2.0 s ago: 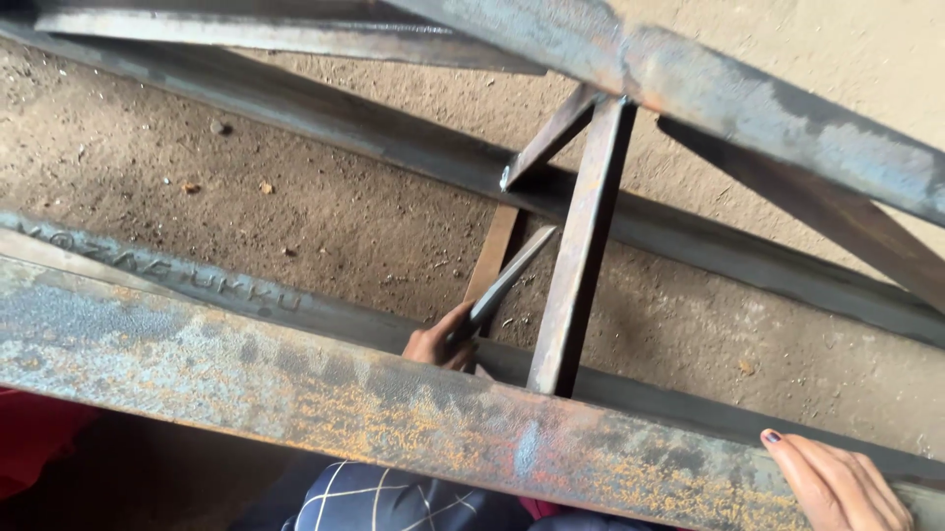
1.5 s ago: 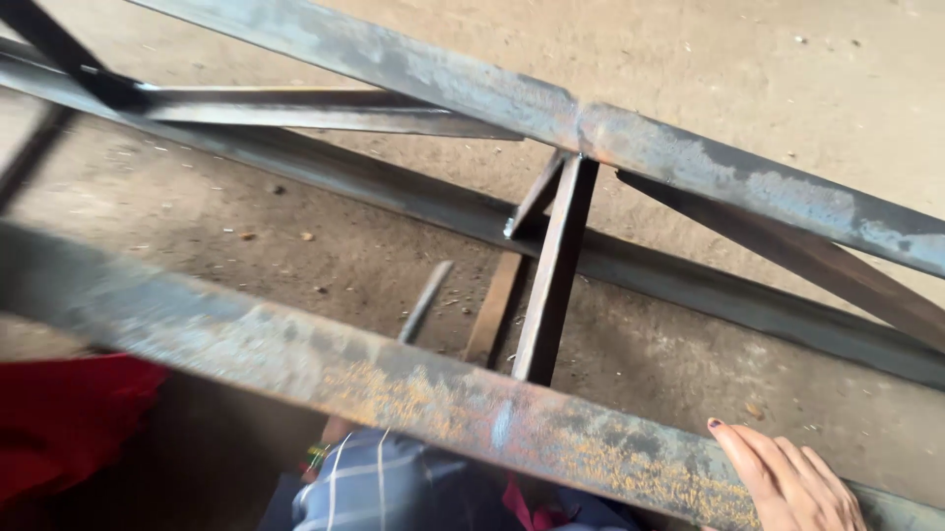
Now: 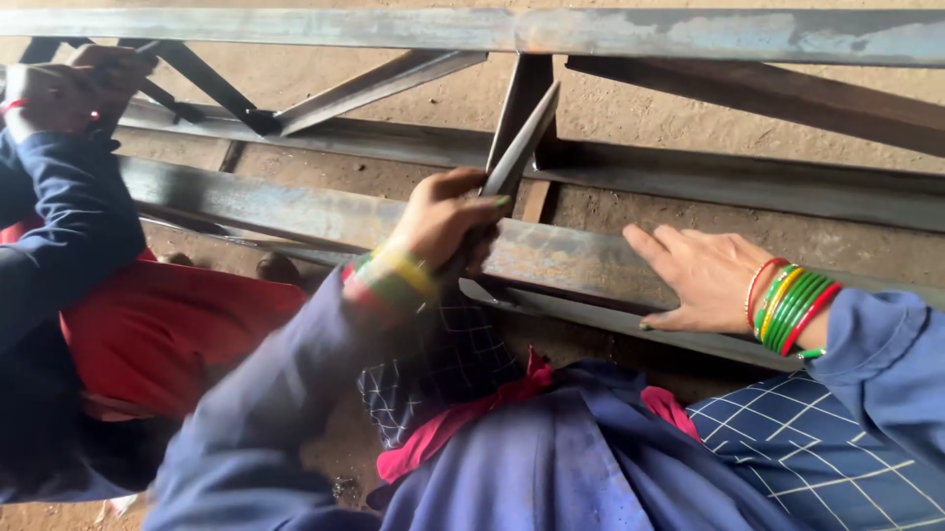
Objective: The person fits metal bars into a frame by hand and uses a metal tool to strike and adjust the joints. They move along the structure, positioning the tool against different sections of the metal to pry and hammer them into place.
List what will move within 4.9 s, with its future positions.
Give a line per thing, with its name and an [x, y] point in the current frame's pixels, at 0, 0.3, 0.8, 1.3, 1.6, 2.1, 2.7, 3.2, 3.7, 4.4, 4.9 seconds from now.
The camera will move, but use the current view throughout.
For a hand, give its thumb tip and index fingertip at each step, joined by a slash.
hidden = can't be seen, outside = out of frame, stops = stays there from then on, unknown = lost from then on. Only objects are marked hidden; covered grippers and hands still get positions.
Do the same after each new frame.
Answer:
steel flat-tipped chisel: [505, 174] [525, 136] [519, 135] [507, 153] [491, 191] [506, 160] [514, 113] [522, 120] [517, 135] [538, 144] [536, 126]
left hand: [502, 203]/[506, 179] [537, 153]/[536, 152] [519, 164]/[517, 131] [506, 170]/[515, 157] [480, 187]/[478, 210] [507, 163]/[506, 167] [508, 127]/[511, 109] [519, 127]/[531, 117] [531, 131]/[522, 109] [537, 203]/[531, 181] [526, 190]/[514, 121]
right hand: [651, 324]/[629, 224] [645, 330]/[624, 231] [644, 338]/[621, 234] [638, 337]/[618, 233] [640, 334]/[616, 230] [637, 333]/[612, 230] [636, 334]/[608, 231] [636, 332]/[607, 227] [637, 331]/[607, 234] [633, 340]/[606, 235] [631, 343]/[603, 238]

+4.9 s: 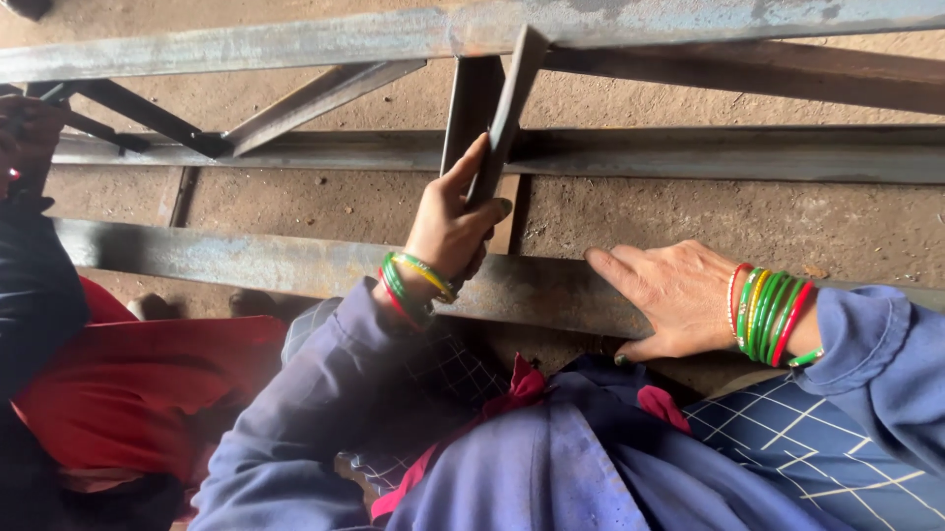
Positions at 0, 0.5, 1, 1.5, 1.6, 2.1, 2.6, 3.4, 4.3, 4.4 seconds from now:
steel flat-tipped chisel: [499, 136] [511, 150] [513, 145] [500, 137] [559, 131] [472, 133] [463, 136] [565, 125] [499, 96] [492, 95]
left hand: [497, 207]/[475, 133] [511, 207]/[490, 134] [522, 178]/[498, 119] [519, 169]/[495, 121] [555, 180]/[538, 122] [499, 160]/[477, 121] [497, 159]/[479, 119] [558, 159]/[539, 106] [529, 127]/[511, 79] [525, 128]/[502, 80]

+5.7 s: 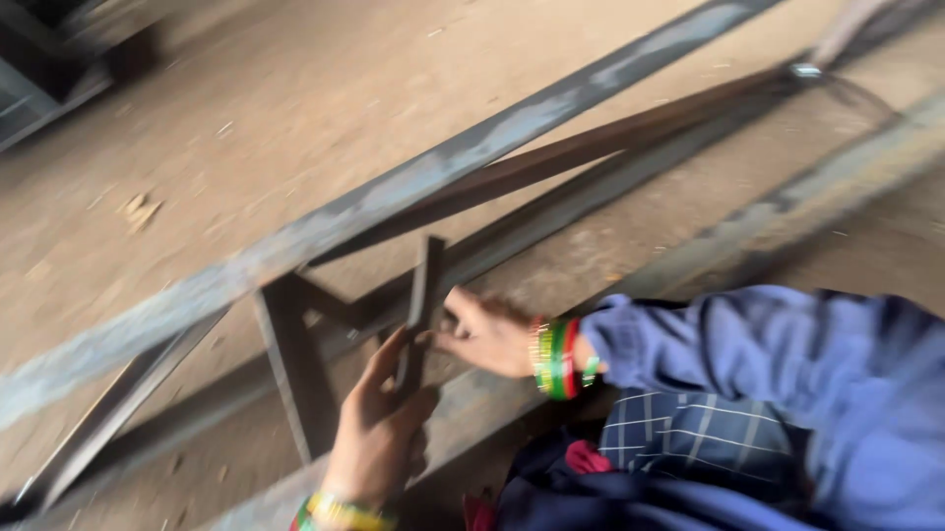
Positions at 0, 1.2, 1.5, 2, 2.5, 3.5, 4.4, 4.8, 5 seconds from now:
steel flat-tipped chisel: [415, 336] [458, 327] [433, 320] [481, 281] [459, 290] [449, 301] [473, 279] [482, 280] [476, 293]
left hand: [437, 394]/[413, 329] [471, 431]/[456, 399] [478, 431]/[463, 394] [470, 425]/[457, 402] [469, 420]/[461, 396] stops
right hand: [424, 345]/[450, 321] [434, 327]/[441, 322] [413, 317]/[420, 317] [465, 266]/[469, 276] [438, 282]/[448, 284] [429, 285]/[437, 290] [456, 265]/[462, 272] [468, 270]/[479, 269] [455, 285]/[468, 284]

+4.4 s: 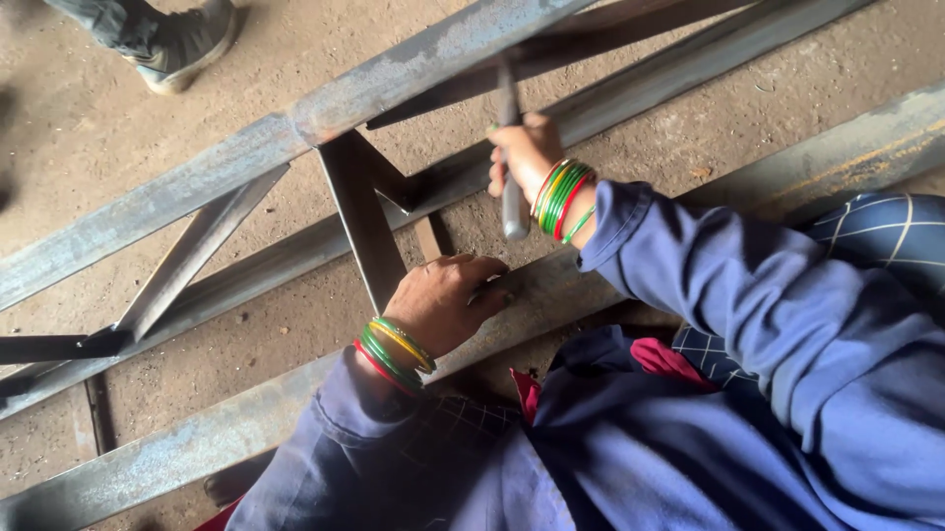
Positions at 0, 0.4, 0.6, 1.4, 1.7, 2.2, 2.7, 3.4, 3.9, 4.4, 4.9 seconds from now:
steel flat-tipped chisel: [511, 145] [521, 147] [513, 163] [502, 148] [539, 103] [482, 166] [503, 150] [479, 165] [470, 179] [455, 191] [427, 194]
left hand: [506, 295]/[503, 272] [506, 293]/[506, 273] [505, 295]/[503, 274] [505, 292]/[506, 267] [506, 293]/[504, 266] [500, 292]/[503, 266] [496, 287]/[496, 263] [499, 294]/[500, 269] [501, 296]/[497, 277] [472, 254]/[472, 243] [442, 249]/[426, 197]
right hand: [491, 127]/[498, 136] [504, 135]/[517, 134] [490, 153]/[504, 153] [482, 127]/[495, 124] [522, 78]/[533, 79] [466, 153]/[475, 121] [478, 156]/[498, 107] [462, 188]/[448, 125] [457, 200]/[447, 143] [447, 184]/[445, 187] [432, 175]/[415, 180]

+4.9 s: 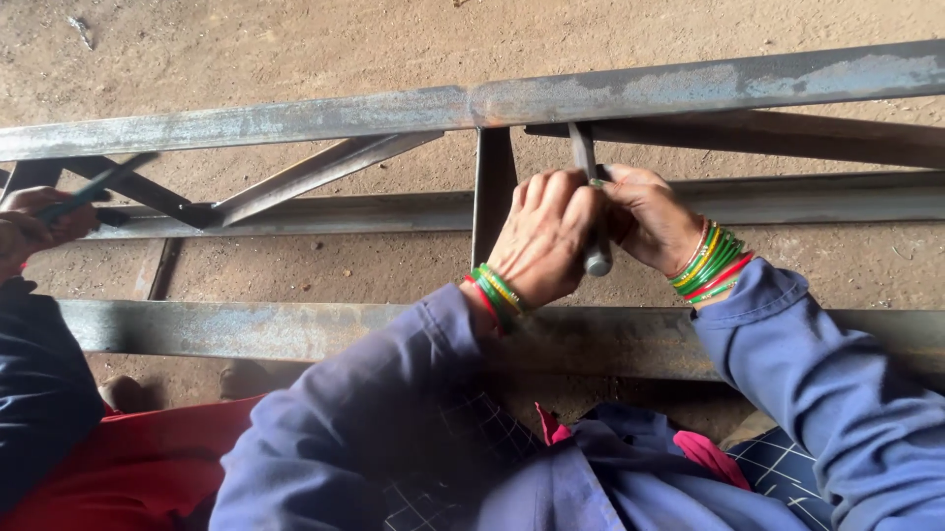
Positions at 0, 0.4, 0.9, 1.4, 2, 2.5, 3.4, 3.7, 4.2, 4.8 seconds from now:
steel flat-tipped chisel: [589, 195] [573, 199] [578, 213] [563, 250] [563, 200] [567, 204] [558, 201] stops
left hand: [582, 248]/[596, 196] [611, 269]/[611, 243] [596, 252]/[616, 221] [592, 299]/[607, 277] [590, 262]/[601, 248] [593, 267]/[611, 254] [574, 272]/[601, 247] [576, 262]/[600, 243] stops
right hand: [597, 181]/[577, 180] [594, 187]/[570, 182] [587, 180]/[569, 199] [577, 195]/[553, 213] [579, 182]/[559, 197] [594, 165]/[570, 202] [595, 172]/[577, 191] [595, 175]/[580, 191] [604, 171]/[582, 189] [614, 163]/[581, 187]

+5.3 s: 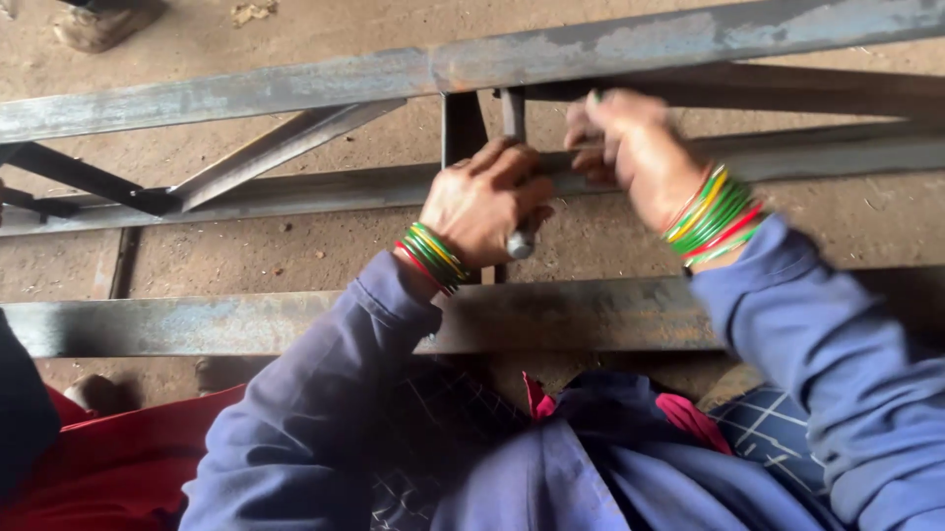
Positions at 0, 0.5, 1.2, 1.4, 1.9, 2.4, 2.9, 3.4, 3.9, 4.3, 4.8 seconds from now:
steel flat-tipped chisel: [515, 171] [520, 169] [601, 133] [607, 128] [604, 118] [540, 139] [391, 94] [423, 94] [452, 101] [481, 206] [508, 302]
left hand: [541, 217]/[545, 195] [543, 213]/[536, 194] [599, 195]/[600, 175] [592, 191]/[594, 172] [590, 178]/[594, 163] [545, 136]/[546, 120] [310, 56]/[346, 91] [301, 55]/[350, 84] [356, 60]/[386, 83] [490, 210]/[480, 233] [593, 339]/[548, 328]
right hand: [602, 96]/[578, 118] [687, 165]/[666, 159] [645, 357]/[611, 256] [645, 359]/[611, 261] [646, 364]/[616, 277] [645, 358]/[609, 263] [650, 356]/[615, 260] [651, 356]/[613, 260] [654, 354]/[616, 268] stops

